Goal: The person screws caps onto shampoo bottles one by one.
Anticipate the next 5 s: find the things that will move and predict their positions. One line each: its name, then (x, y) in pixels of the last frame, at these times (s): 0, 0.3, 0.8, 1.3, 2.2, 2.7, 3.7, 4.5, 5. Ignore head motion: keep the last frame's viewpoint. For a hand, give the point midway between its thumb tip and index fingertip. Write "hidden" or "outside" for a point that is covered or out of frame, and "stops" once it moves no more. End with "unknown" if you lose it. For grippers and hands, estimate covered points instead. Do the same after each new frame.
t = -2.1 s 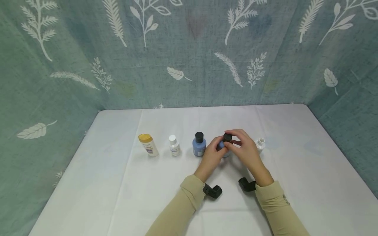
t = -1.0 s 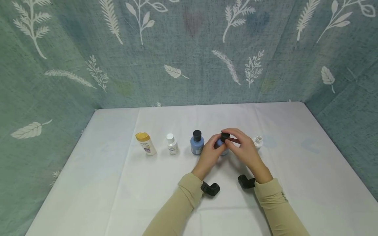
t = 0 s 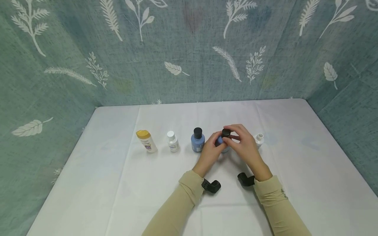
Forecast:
left hand: (220, 136) (220, 136) (220, 136) (220, 135) (220, 134) (224, 129) (249, 143) (250, 138) (252, 139)
right hand: (217, 133) (217, 133) (217, 133) (217, 133) (221, 129) (233, 120) (269, 147) (252, 163) (249, 162)

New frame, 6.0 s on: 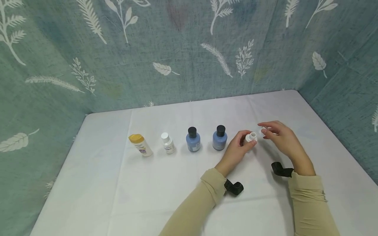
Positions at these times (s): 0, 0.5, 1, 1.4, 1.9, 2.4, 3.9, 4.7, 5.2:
small white bottle: (250, 140) (247, 138) (246, 136) (245, 135) stops
white bottle cap: (263, 131) (261, 126) (260, 125) (255, 124) (250, 124) (245, 128) (247, 131) stops
left hand: (246, 136) (244, 135) (242, 133) stops
right hand: (252, 127) (252, 124) (251, 125) (247, 123) (240, 122) (237, 127) (238, 130) stops

